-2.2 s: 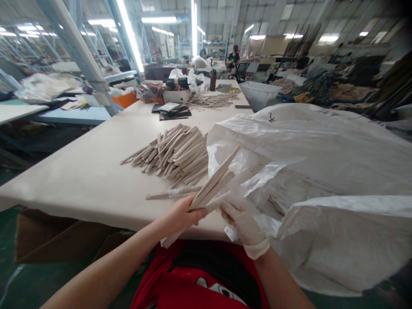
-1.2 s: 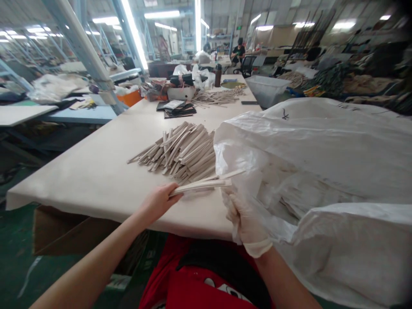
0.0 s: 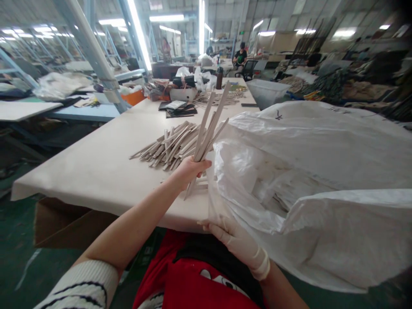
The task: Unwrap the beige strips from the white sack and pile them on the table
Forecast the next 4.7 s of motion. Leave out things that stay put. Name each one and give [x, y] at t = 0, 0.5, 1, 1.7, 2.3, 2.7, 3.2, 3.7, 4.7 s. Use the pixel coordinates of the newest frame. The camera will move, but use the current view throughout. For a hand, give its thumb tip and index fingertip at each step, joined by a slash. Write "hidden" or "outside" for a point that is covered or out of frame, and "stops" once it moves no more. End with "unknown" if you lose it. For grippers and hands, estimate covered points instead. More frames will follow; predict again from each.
bunch of beige strips: [203, 146] [233, 133] [218, 160] [206, 197] [202, 184] [200, 187] [181, 199] [180, 198] [237, 177]
clear plastic sleeve: [218, 230] [211, 225] [250, 168] [256, 178] [233, 179] [226, 190] [194, 196] hidden hidden
left hand: [212, 164]/[205, 168] [231, 155]/[224, 158] [222, 167]/[215, 174] [212, 201]/[208, 212] [206, 202]/[199, 206] [199, 207]/[193, 210] [167, 200]/[169, 196] [165, 201]/[165, 196] [239, 193]/[235, 191]
right hand: [210, 224]/[200, 224] [204, 216]/[197, 214] [251, 175]/[247, 192] [249, 178]/[237, 184] [215, 199]/[214, 211] [219, 189]/[207, 198] [223, 199]/[215, 210] [261, 191]/[263, 204] [233, 205]/[239, 208]

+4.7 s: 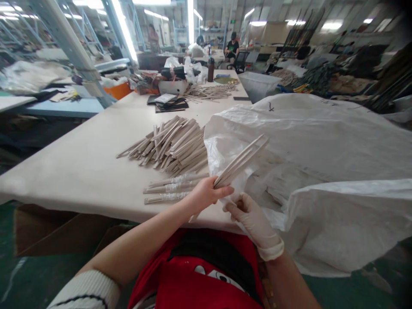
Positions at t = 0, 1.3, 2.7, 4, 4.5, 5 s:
bunch of beige strips: [229, 173] [192, 208] [179, 181] [249, 167] [263, 189] [215, 191]
clear plastic sleeve: [230, 197] [258, 181] hidden hidden hidden hidden
clear plastic sleeve: hidden hidden hidden [242, 190] [220, 222] [258, 176]
left hand: [231, 191]/[227, 188] [184, 225]/[179, 234] [172, 185]/[164, 188] [231, 182]/[233, 184] [231, 184]/[235, 187] [209, 204]/[210, 206]
right hand: [225, 203]/[232, 205] [248, 182]/[245, 187] unknown

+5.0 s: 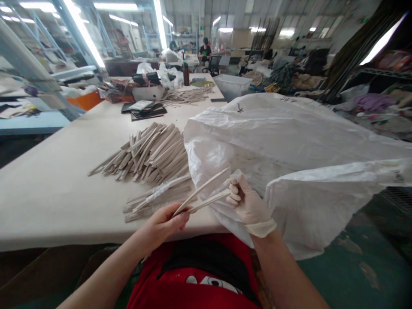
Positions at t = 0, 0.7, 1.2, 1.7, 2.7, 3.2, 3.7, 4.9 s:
bunch of beige strips: [196, 199] [202, 201] [205, 219] [160, 207] [222, 189] [211, 178] [229, 184] [192, 204]
clear plastic sleeve: [235, 178] [233, 182] [227, 206] hidden hidden hidden hidden hidden
clear plastic sleeve: hidden hidden hidden hidden [227, 201] [222, 224] [218, 240] [235, 190]
left hand: [190, 214]/[194, 215] [193, 211]/[196, 201] [182, 226]/[182, 228] [151, 213]/[152, 210] [222, 205]/[216, 206] [211, 199]/[208, 196] [215, 194]/[212, 198] [188, 214]/[187, 205]
right hand: [240, 176]/[232, 184] [205, 200]/[205, 210] [199, 211]/[187, 218] unknown

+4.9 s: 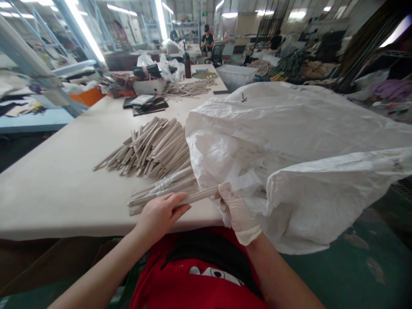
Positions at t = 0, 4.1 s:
left hand: [189, 208]/[188, 199] [191, 195]/[191, 196]
right hand: [217, 188]/[214, 201] [216, 184]/[211, 181]

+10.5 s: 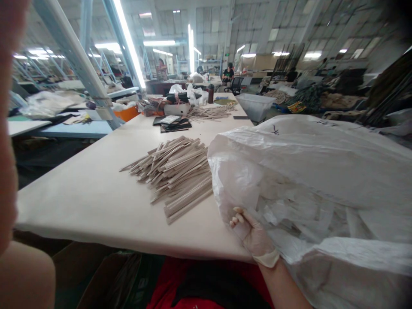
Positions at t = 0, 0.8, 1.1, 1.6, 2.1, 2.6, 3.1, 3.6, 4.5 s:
single beige strip: hidden hidden hidden hidden [203, 198] [215, 217] [215, 209] [201, 215] [183, 213]
right hand: [242, 214]/[240, 211] [241, 209]/[234, 203] [234, 208]/[223, 204] [226, 200]/[228, 213] [238, 191]/[237, 201] [231, 199]/[232, 209] [220, 211]/[215, 221] unknown

